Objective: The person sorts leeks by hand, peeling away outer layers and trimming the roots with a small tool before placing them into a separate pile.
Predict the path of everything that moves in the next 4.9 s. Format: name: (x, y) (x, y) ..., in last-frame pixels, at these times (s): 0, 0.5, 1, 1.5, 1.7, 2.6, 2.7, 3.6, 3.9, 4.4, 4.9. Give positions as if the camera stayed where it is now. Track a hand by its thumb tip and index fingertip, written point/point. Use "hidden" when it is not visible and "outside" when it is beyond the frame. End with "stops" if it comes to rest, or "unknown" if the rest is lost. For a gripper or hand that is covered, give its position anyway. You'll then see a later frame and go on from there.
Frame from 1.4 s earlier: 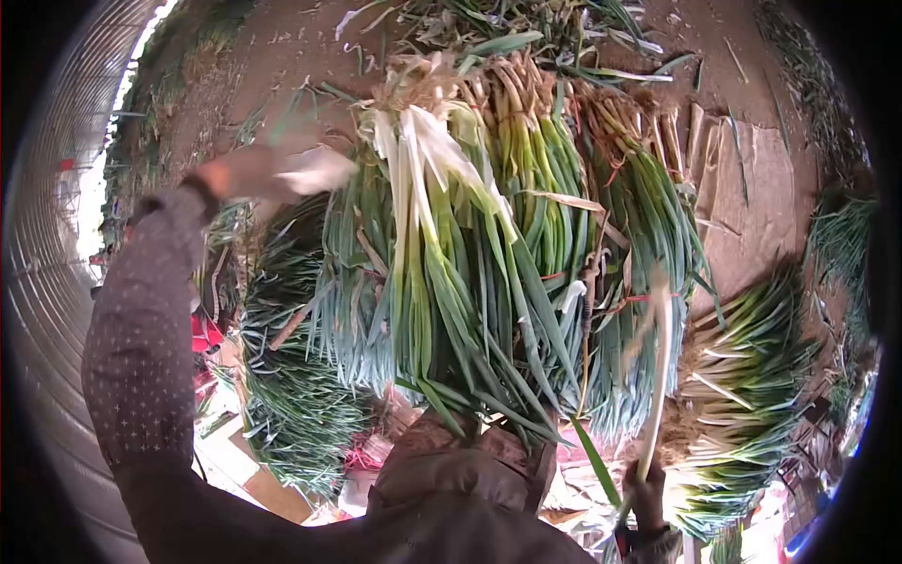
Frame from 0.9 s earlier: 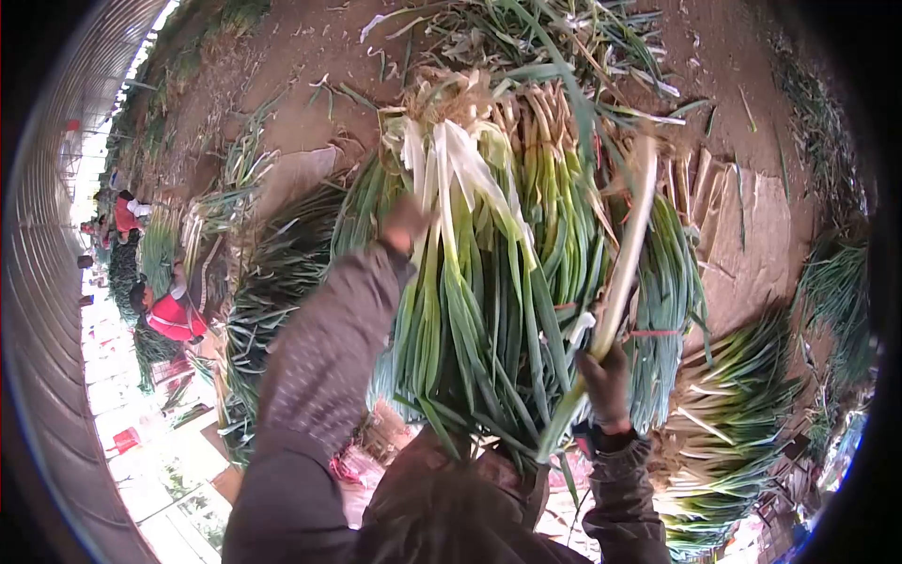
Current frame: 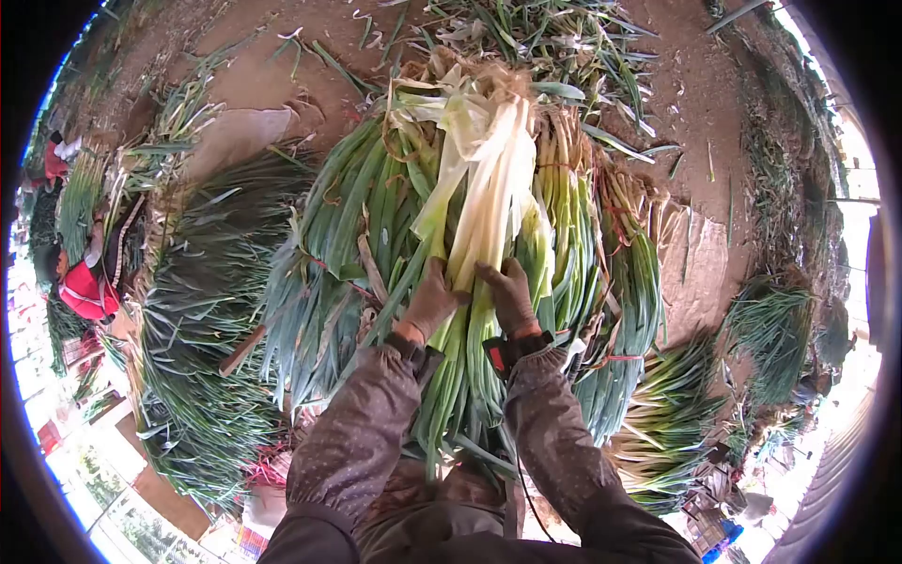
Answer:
bunch of leeks: (481, 240) (606, 268) (743, 377) (597, 495) (639, 534) (623, 548) (613, 531) (636, 515) (597, 490) (557, 498) (550, 502)
peeled leek skin and leaves: hidden hidden hidden (533, 208) (588, 112) hidden hidden hidden hidden hidden hidden
peeled leek skin and leaves: hidden hidden hidden hidden hidden (611, 446) (626, 420) (690, 76) (704, 97) (725, 135) hidden
left hand: (467, 295)/(447, 259) (587, 368)/(573, 300) (717, 462)/(724, 395) (524, 222)/(527, 206) (532, 153)/(553, 169) (644, 495)/(669, 444) (697, 396)/(709, 330) (682, 228)/(698, 192) (772, 432)/(810, 392) (563, 453)/(568, 434) (452, 224)/(444, 203)
right hand: (478, 262)/(483, 259) (584, 304)/(586, 267) (727, 470)/(770, 430) outside/(601, 540) outside outside outside (604, 557)/(616, 538) (579, 540)/(603, 525) (552, 533)/(582, 519) (546, 551)/(575, 531)

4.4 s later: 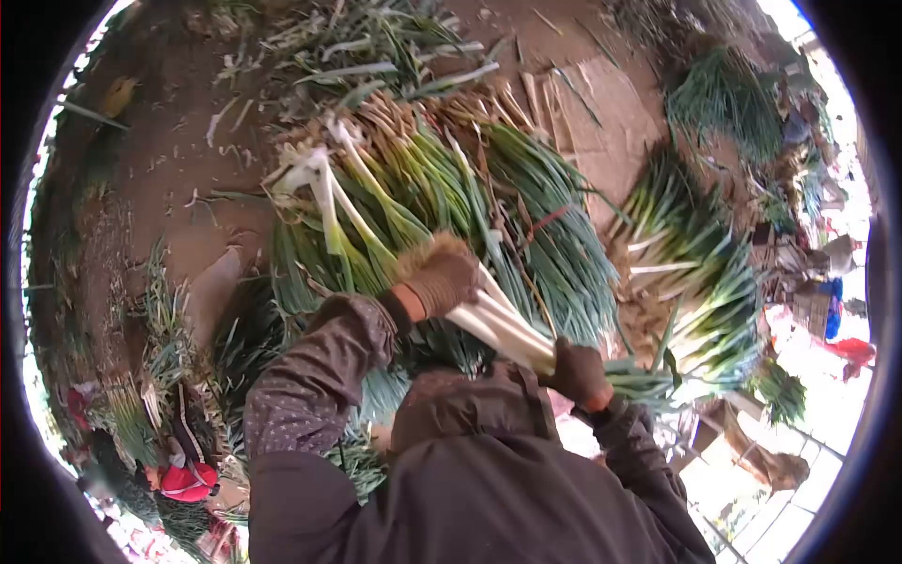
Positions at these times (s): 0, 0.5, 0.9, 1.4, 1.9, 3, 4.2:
bunch of leeks: (527, 347) (533, 357) (491, 331) (384, 244) (410, 241) (453, 249) (453, 240)
left hand: (469, 304)/(469, 290) (309, 233)/(301, 227) (416, 375)/(425, 309) (414, 312)/(423, 316) (440, 332)/(436, 338) (303, 170)/(301, 165) (408, 249)/(418, 253)
right hand: (541, 377)/(561, 351) (549, 396)/(567, 366) (520, 344)/(515, 317) (418, 298)/(433, 279) (422, 321)/(421, 314) (490, 349)/(488, 322) (507, 352)/(501, 325)

